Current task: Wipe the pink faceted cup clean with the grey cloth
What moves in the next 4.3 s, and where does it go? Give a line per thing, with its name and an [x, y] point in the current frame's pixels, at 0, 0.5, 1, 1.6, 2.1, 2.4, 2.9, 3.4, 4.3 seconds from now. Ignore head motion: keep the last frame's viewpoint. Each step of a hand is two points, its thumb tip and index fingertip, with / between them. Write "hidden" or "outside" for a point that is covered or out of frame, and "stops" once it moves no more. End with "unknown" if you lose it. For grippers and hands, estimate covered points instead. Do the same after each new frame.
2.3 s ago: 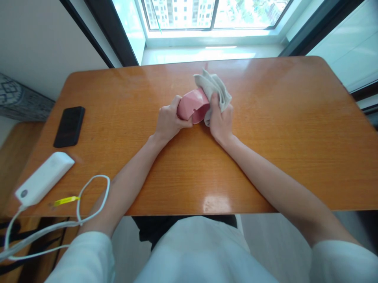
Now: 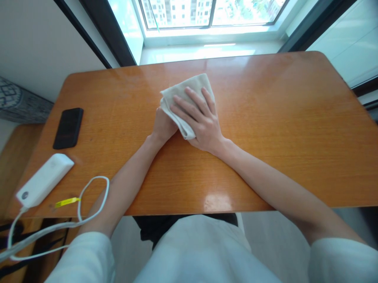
pink faceted cup: [189, 107] [192, 105] [193, 105] [194, 105] [189, 109] [189, 108] [190, 106] [187, 108] [182, 111]
grey cloth: [187, 101] [212, 91] [188, 97] [214, 88] [197, 93] [183, 98] [206, 86] [186, 97] [189, 96]
right hand: [180, 125]/[172, 105] [216, 89]/[204, 101] [183, 119]/[174, 101] [220, 90]/[207, 92] [197, 108]/[191, 88] [182, 117]/[176, 96] [211, 92]/[198, 91] [190, 115]/[181, 97] [194, 109]/[186, 93]

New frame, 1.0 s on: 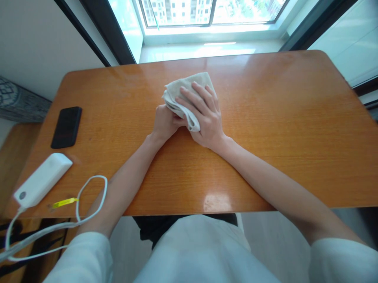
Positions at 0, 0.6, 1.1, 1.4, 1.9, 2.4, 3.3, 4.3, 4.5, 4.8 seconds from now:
pink faceted cup: [193, 104] [195, 104] [189, 108] [190, 107] [190, 105] [187, 107] [182, 110] [191, 103] stops
grey cloth: [188, 96] [215, 87] [197, 92] [184, 97] [207, 85] [186, 96] [190, 95] [210, 88] [205, 86] [183, 98]
right hand: [183, 118]/[175, 100] [221, 89]/[208, 91] [198, 107]/[192, 86] [182, 116]/[176, 95] [212, 91]/[198, 90] [190, 114]/[181, 96] [195, 108]/[187, 92] [216, 88]/[204, 100] [209, 95]/[200, 93] [181, 123]/[174, 103]

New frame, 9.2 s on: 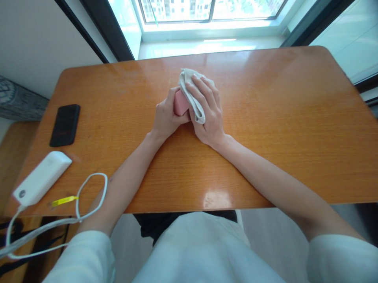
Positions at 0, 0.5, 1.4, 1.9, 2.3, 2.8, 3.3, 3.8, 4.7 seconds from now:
grey cloth: [194, 91] [197, 87] [197, 86] [203, 84] [199, 87] [191, 94] [195, 88] [205, 86] [194, 90]
right hand: [193, 105]/[185, 85] [197, 104]/[191, 79] [198, 105]/[190, 80] [201, 101]/[194, 74] [197, 106]/[190, 80] [190, 112]/[181, 90] [198, 104]/[189, 82] [202, 100]/[194, 78] [194, 108]/[186, 83]

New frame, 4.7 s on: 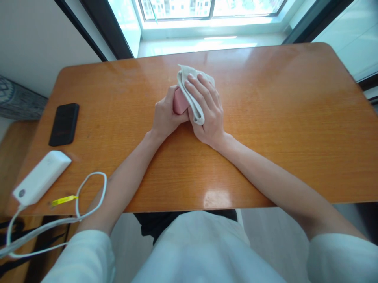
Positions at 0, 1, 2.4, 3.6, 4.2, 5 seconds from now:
pink faceted cup: [182, 101] [185, 101] [189, 100] [188, 101] [193, 99] [191, 99]
grey cloth: [194, 89] [195, 90] [204, 87] [202, 86] [211, 82] [210, 81]
right hand: [194, 107]/[186, 82] [195, 105]/[187, 84] [205, 96]/[195, 79] [204, 100]/[190, 82] [212, 91]/[199, 75] [212, 89]/[200, 85]

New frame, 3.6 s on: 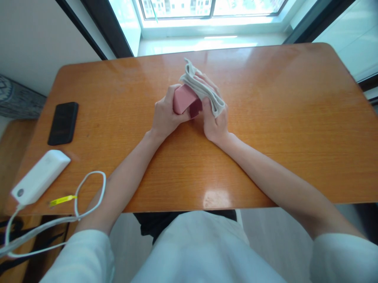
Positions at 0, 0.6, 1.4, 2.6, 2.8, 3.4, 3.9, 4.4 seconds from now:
pink faceted cup: [188, 100] [193, 99] [191, 98] [190, 99] [187, 100] [191, 99] [187, 100] [180, 103]
grey cloth: [202, 85] [212, 81] [210, 80] [205, 82] [198, 86] [210, 82] [199, 87] [189, 90]
right hand: [205, 99]/[190, 81] [212, 90]/[199, 74] [212, 88]/[200, 84] [207, 91]/[196, 82] [198, 98]/[191, 81] [207, 92]/[196, 76] [197, 100]/[189, 82] [191, 104]/[184, 85]

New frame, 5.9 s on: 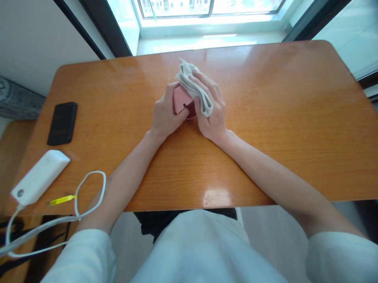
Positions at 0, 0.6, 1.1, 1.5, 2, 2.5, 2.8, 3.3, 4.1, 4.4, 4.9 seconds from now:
grey cloth: [194, 85] [192, 87] [195, 84] [201, 82] [204, 84] [191, 88] [191, 87] [191, 87] [195, 83] [190, 90] [198, 83]
right hand: [198, 100]/[188, 79] [193, 103]/[184, 82] [198, 99]/[186, 80] [201, 96]/[192, 76] [200, 97]/[190, 76] [191, 106]/[182, 84] [190, 107]/[181, 85] [192, 104]/[183, 84] [197, 99]/[187, 80] [191, 105]/[182, 86] [197, 98]/[187, 79]

